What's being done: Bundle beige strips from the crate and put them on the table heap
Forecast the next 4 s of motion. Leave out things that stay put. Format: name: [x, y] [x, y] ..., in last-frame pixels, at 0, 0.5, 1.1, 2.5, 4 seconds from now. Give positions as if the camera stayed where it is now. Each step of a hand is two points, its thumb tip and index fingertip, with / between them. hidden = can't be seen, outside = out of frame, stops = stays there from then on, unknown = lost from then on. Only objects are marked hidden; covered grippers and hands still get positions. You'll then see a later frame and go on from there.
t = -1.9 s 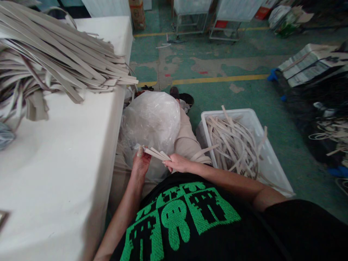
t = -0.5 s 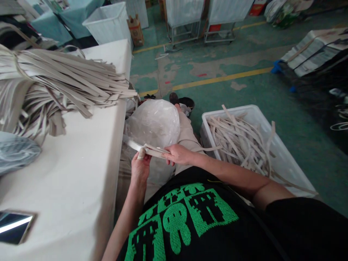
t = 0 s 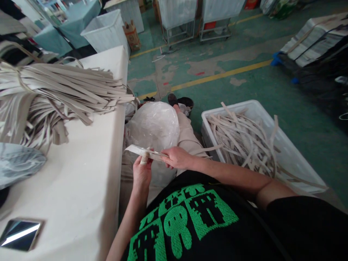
bunch of beige strips: [156, 155] [155, 152] [155, 154] [174, 153] [214, 140]
left hand: [148, 153]/[149, 151] [148, 152]/[150, 151] [141, 150]/[143, 148] [146, 149]/[146, 144] [180, 161]/[180, 157]
right hand: [159, 158]/[162, 162] [156, 156]/[158, 160] [163, 158]/[167, 164] [180, 154]/[185, 160] [233, 112]/[226, 119]

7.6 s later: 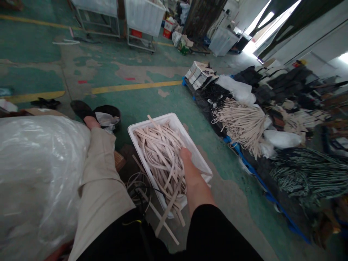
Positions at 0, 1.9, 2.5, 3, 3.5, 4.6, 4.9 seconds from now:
long beige strips: hidden hidden hidden hidden [38, 240] [70, 199] [67, 197]

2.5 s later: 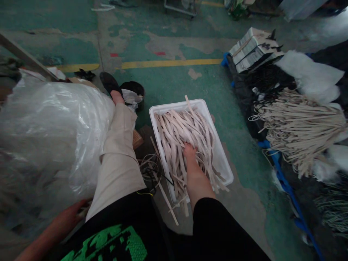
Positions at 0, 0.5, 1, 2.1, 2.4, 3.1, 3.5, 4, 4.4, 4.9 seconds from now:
long beige strips: hidden hidden [61, 194] [91, 164] [88, 163] outside hidden outside outside [48, 188]
translucent plastic strip: hidden hidden hidden hidden hidden outside outside outside outside [49, 207]

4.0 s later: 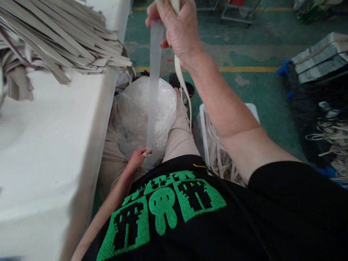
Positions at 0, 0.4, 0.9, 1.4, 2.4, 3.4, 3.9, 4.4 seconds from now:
long beige strips: [177, 51] [163, 68] [153, 137] [149, 125] [158, 147] [159, 138] [161, 134] [168, 134]
translucent plastic strip: [154, 87] [142, 93] [151, 148] [144, 143] [139, 141] [120, 130] [128, 125] hidden
left hand: [151, 151]/[151, 153] [153, 151]/[153, 153] [152, 147]/[154, 149] [149, 142]/[148, 146] [142, 137]/[143, 139] [141, 132]/[145, 133] [146, 131]/[154, 130] unknown
right hand: outside/[147, 14] [136, 32]/[136, 43] [149, 137]/[148, 142] [149, 131]/[148, 137] [166, 154]/[170, 158] [167, 140]/[176, 147] [171, 135]/[179, 142] [174, 134]/[178, 140]

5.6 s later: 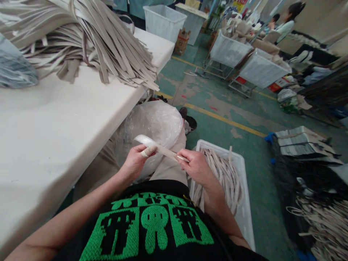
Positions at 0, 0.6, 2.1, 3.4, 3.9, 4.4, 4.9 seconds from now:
long beige strips: [169, 153] [168, 165] [160, 155] [244, 187] hidden hidden hidden
translucent plastic strip: [145, 140] [149, 146] [159, 131] hidden hidden hidden hidden
left hand: [157, 147]/[156, 148] [163, 157]/[162, 161] [162, 145]/[162, 144] [145, 155]/[145, 150] [140, 159]/[138, 158] [137, 150]/[131, 145] [135, 154]/[135, 153]
right hand: [176, 157]/[177, 163] [168, 150]/[159, 146] [159, 143]/[159, 146] [248, 177]/[244, 177] [188, 148]/[184, 149] [173, 151]/[170, 153] [174, 150]/[170, 153]

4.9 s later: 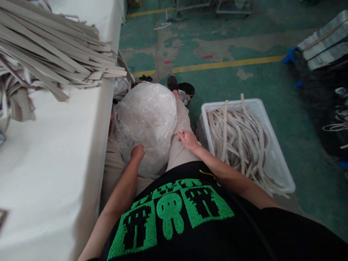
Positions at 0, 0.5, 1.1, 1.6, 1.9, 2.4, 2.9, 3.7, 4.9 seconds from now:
translucent plastic strip: hidden [151, 158] [156, 133] [154, 141] [153, 145] [155, 146] [144, 138] [142, 147] [137, 140]
left hand: [144, 152]/[145, 150] [148, 163]/[149, 164] [151, 165]/[150, 158] [154, 150]/[157, 148] [145, 148]/[153, 150] [160, 162]/[160, 163] [147, 153]/[149, 155] [146, 147]/[155, 147] [141, 137]/[149, 134]
right hand: [177, 132]/[176, 136] [153, 151]/[153, 167] [150, 118]/[150, 123] [153, 131]/[152, 137] [151, 129]/[150, 134] [145, 126]/[145, 131] [152, 123]/[151, 128] [147, 161]/[150, 168] [164, 143]/[157, 126]

